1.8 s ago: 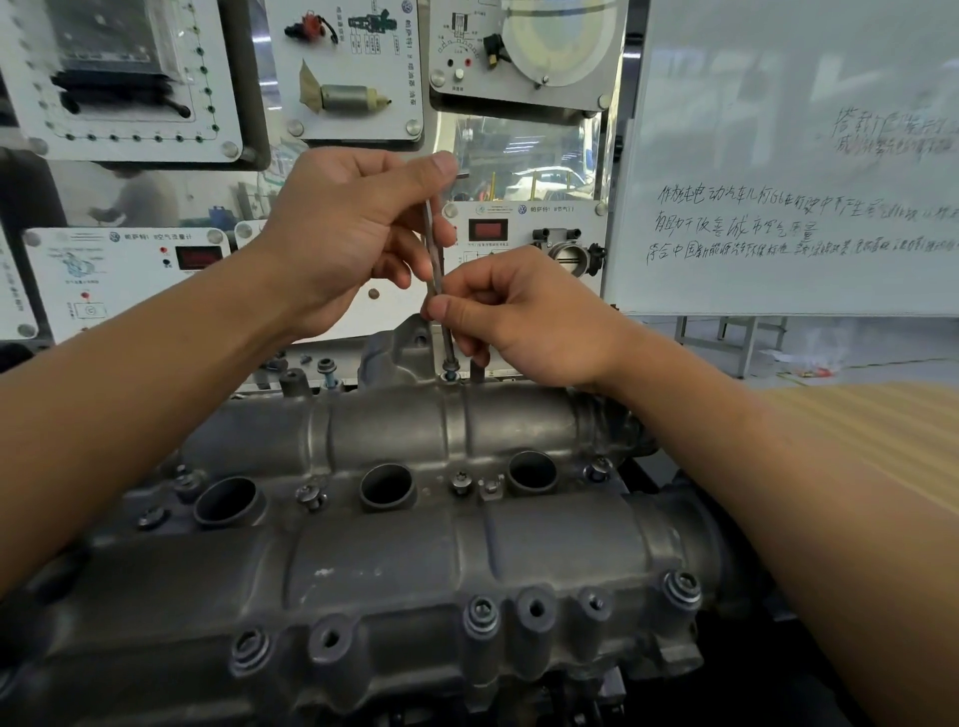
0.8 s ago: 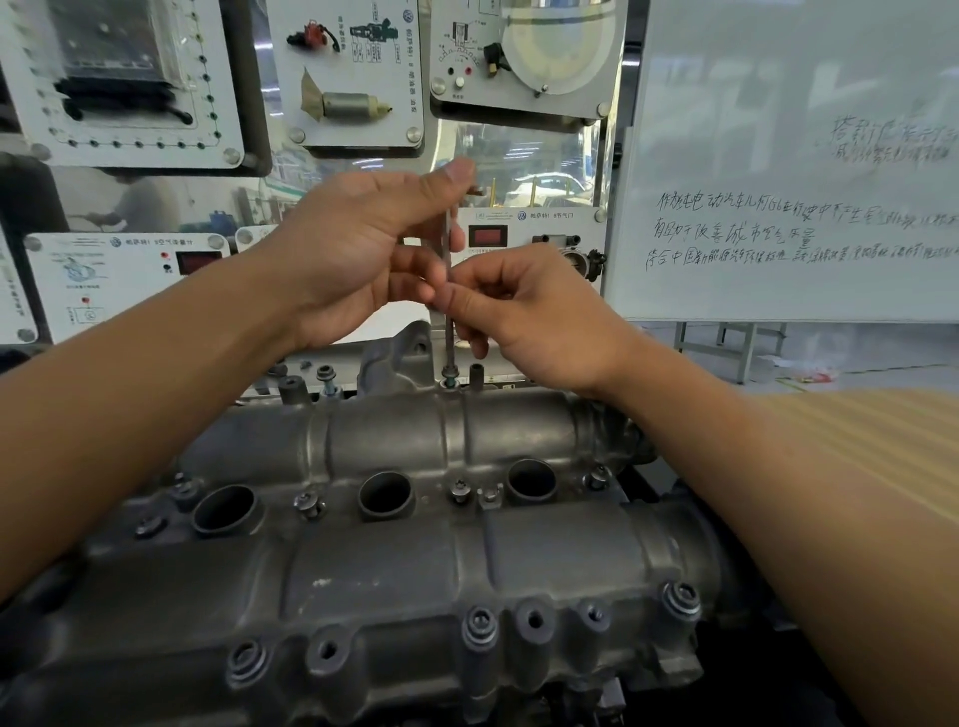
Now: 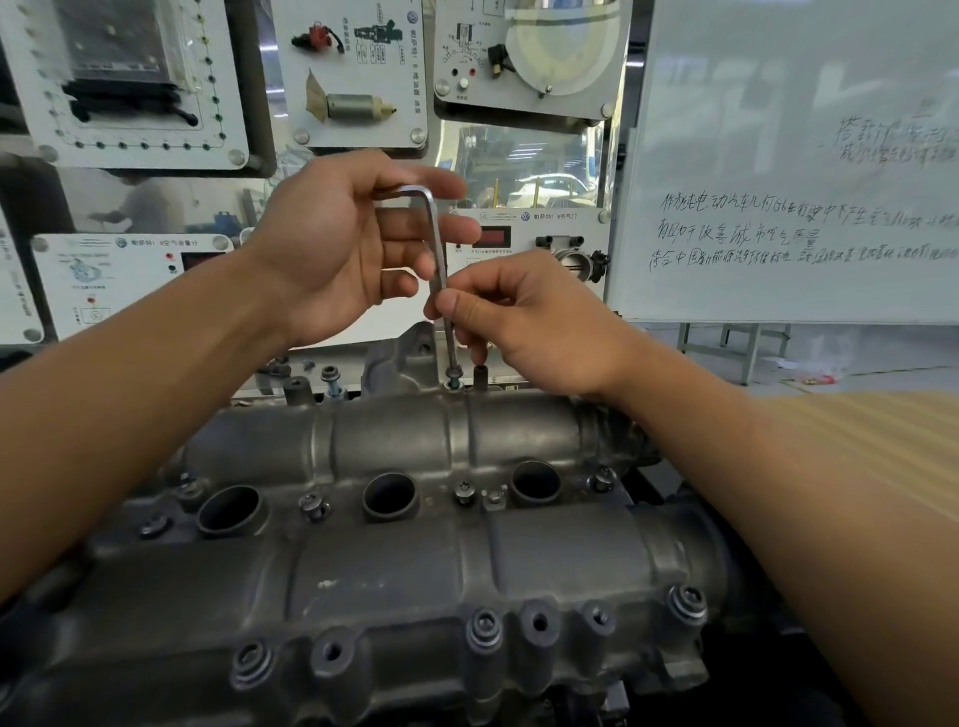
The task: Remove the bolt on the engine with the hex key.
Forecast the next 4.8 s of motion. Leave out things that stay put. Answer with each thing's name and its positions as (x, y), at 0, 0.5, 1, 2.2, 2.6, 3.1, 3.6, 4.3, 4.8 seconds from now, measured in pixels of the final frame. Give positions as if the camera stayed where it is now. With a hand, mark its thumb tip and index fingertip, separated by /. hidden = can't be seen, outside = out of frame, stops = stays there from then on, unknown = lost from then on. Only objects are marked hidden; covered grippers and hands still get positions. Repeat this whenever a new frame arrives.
left hand: (415, 180)/(467, 196) (430, 176)/(465, 186) (441, 169)/(442, 191) (436, 155)/(493, 209) (464, 153)/(476, 208) (461, 154)/(469, 213) (433, 165)/(447, 188) (460, 172)/(483, 205) (459, 154)/(430, 207)
right hand: (443, 297)/(437, 328) (444, 300)/(446, 329) (433, 321)/(433, 342) (445, 309)/(466, 341) (442, 310)/(461, 336) (441, 311)/(457, 347) (436, 322)/(437, 346) (441, 321)/(472, 351) (436, 320)/(465, 356)

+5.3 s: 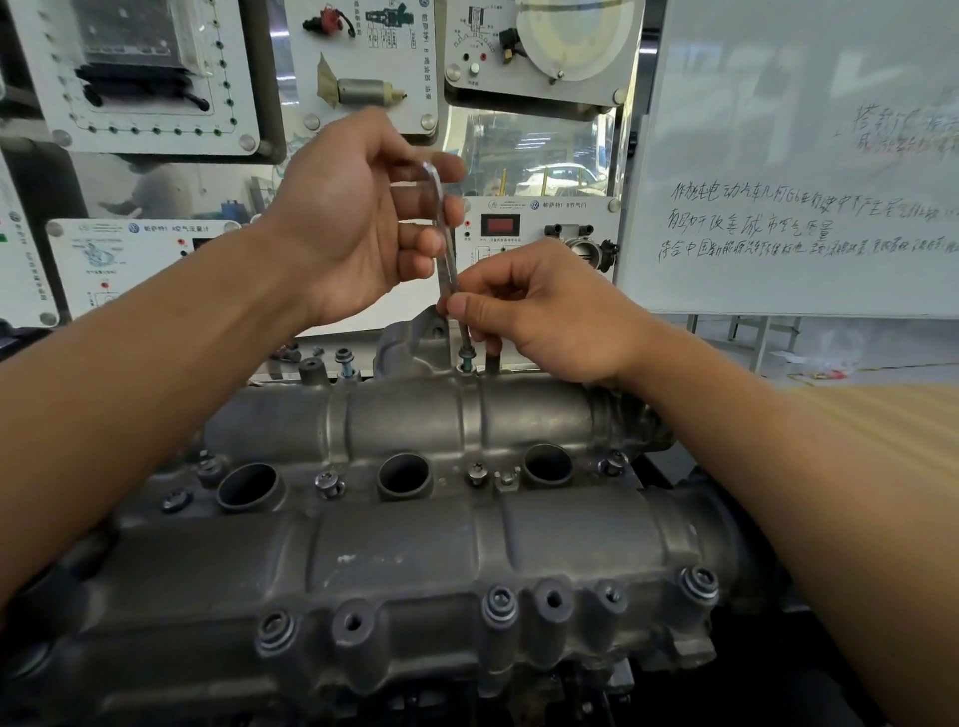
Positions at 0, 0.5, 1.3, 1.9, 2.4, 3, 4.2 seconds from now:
L-shaped metal hex key: (448, 255) (466, 252) (467, 248) (446, 250) (447, 251) (448, 250) (456, 247)
left hand: (416, 156)/(465, 180) (495, 139)/(490, 186) (436, 152)/(486, 197) (470, 136)/(421, 200) (441, 154)/(457, 216) (484, 132)/(462, 208) (495, 137)/(471, 201)

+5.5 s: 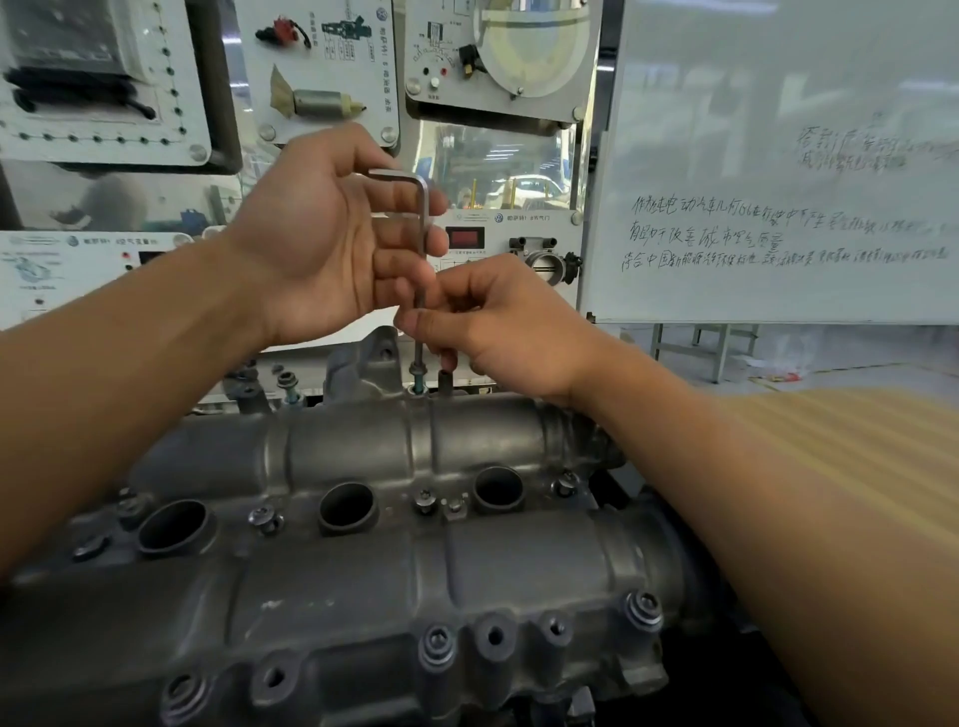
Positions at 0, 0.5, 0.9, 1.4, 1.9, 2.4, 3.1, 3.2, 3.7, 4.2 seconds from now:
L-shaped metal hex key: (423, 265) (419, 268) (405, 268) (416, 269) (401, 271) (423, 268) (401, 270) (403, 270) (423, 266) (424, 266)
left hand: (403, 172)/(448, 216) (459, 154)/(444, 206) (424, 129)/(414, 218) (430, 151)/(446, 236) (435, 152)/(419, 242) (406, 167)/(456, 207) (442, 147)/(411, 216) (431, 159)/(414, 226) (425, 160)/(458, 187) (391, 136)/(413, 217)
right hand: (411, 320)/(436, 352) (410, 328)/(425, 349) (407, 328)/(406, 340) (414, 324)/(426, 345) (406, 326)/(404, 348) (412, 322)/(429, 347) (404, 334)/(405, 347) (403, 335)/(401, 343) (404, 334)/(424, 353) (409, 330)/(430, 348)

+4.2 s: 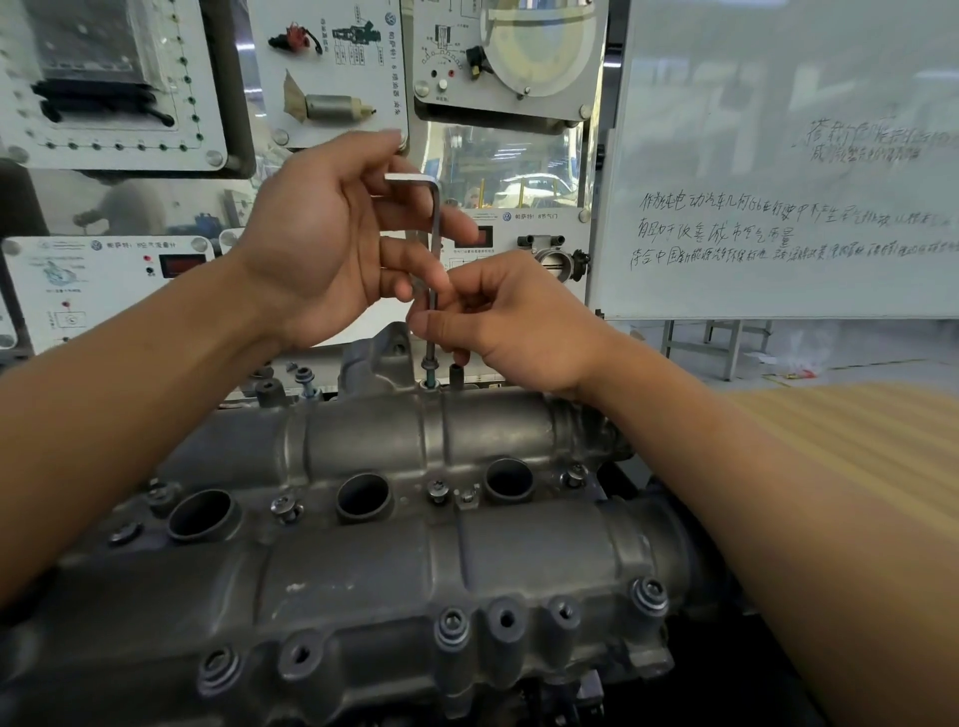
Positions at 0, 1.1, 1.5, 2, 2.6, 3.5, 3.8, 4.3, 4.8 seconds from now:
L-shaped metal hex key: (435, 262) (429, 265) (424, 264) (424, 265) (420, 268) (520, 253) (538, 277) (544, 269) (550, 281)
left hand: (402, 139)/(424, 215) (442, 160)/(454, 162) (429, 137)/(441, 173) (391, 151)/(443, 194) (445, 174)/(439, 212) (441, 383)/(451, 363) (452, 373)/(447, 354) (577, 178)/(560, 215) (586, 206)/(573, 246)
right hand: (420, 323)/(440, 341) (419, 326)/(436, 340) (422, 322)/(425, 341) (423, 319)/(431, 345) (421, 314)/(438, 342) (520, 295)/(532, 312) (532, 306)/(542, 321) (532, 298)/(532, 324) (533, 282)/(542, 322)

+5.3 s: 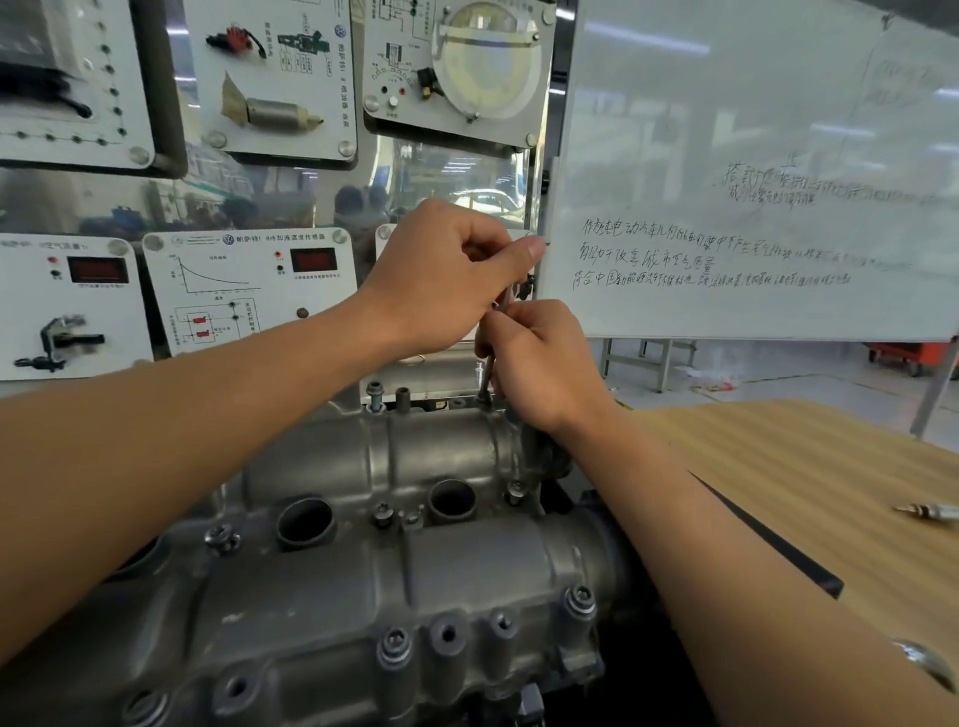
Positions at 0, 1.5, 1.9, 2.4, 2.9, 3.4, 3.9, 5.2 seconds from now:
left hand: (534, 239)/(514, 288) (524, 245)/(501, 237) (497, 207)/(523, 255) (519, 231)/(526, 292) (563, 211)/(516, 302) (536, 204)/(541, 273) (515, 240)/(566, 255) (509, 190)/(507, 239)
right hand: (482, 309)/(491, 356) (479, 311)/(486, 368) (479, 309)/(487, 370) (480, 317)/(479, 366) (475, 326)/(473, 367) (475, 329)/(484, 377) (475, 324)/(476, 372) (477, 322)/(495, 347)

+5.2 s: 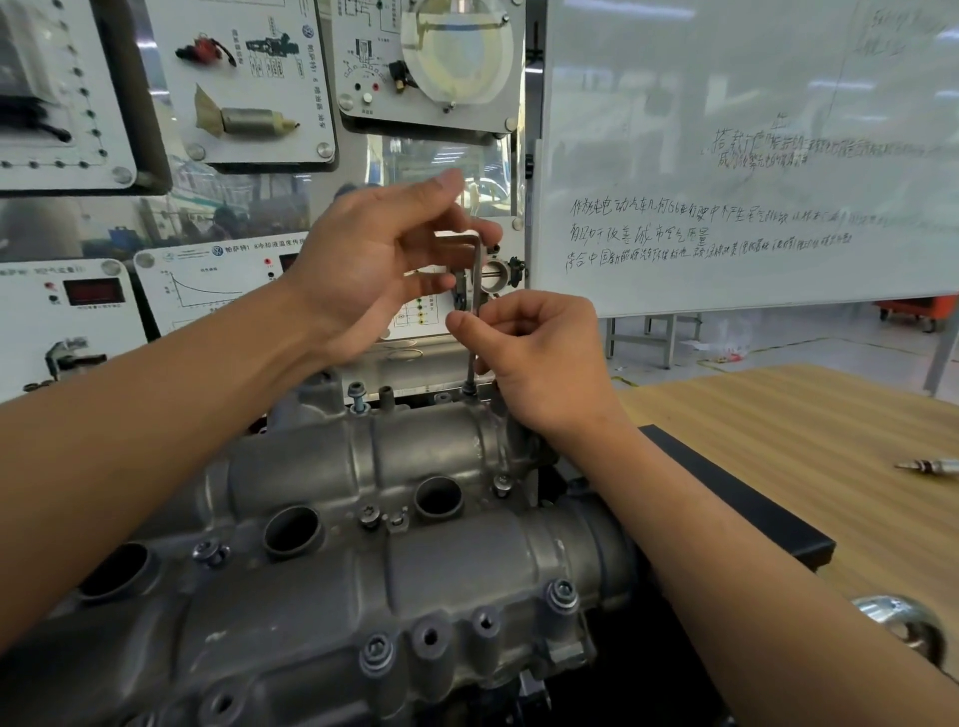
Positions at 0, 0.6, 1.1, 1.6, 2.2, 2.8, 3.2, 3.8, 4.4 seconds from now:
L-shaped metal hex key: (475, 303) (465, 305) (466, 302) (471, 300) (471, 300) (459, 290) (461, 295) (468, 297) (461, 304)
left hand: (464, 181)/(467, 229) (501, 211)/(473, 226) (460, 208)/(480, 219) (467, 235)/(495, 224) (501, 269)/(455, 275) (520, 212)/(483, 232) (477, 208)/(483, 216) (455, 229)/(496, 224) (498, 218)/(501, 227)
right hand: (451, 314)/(470, 337) (446, 319)/(458, 349) (448, 319)/(465, 359) (449, 325)/(472, 365) (450, 321)/(482, 365) (444, 328)/(475, 359) (442, 328)/(476, 368) (446, 325)/(477, 362) (445, 328)/(484, 361)

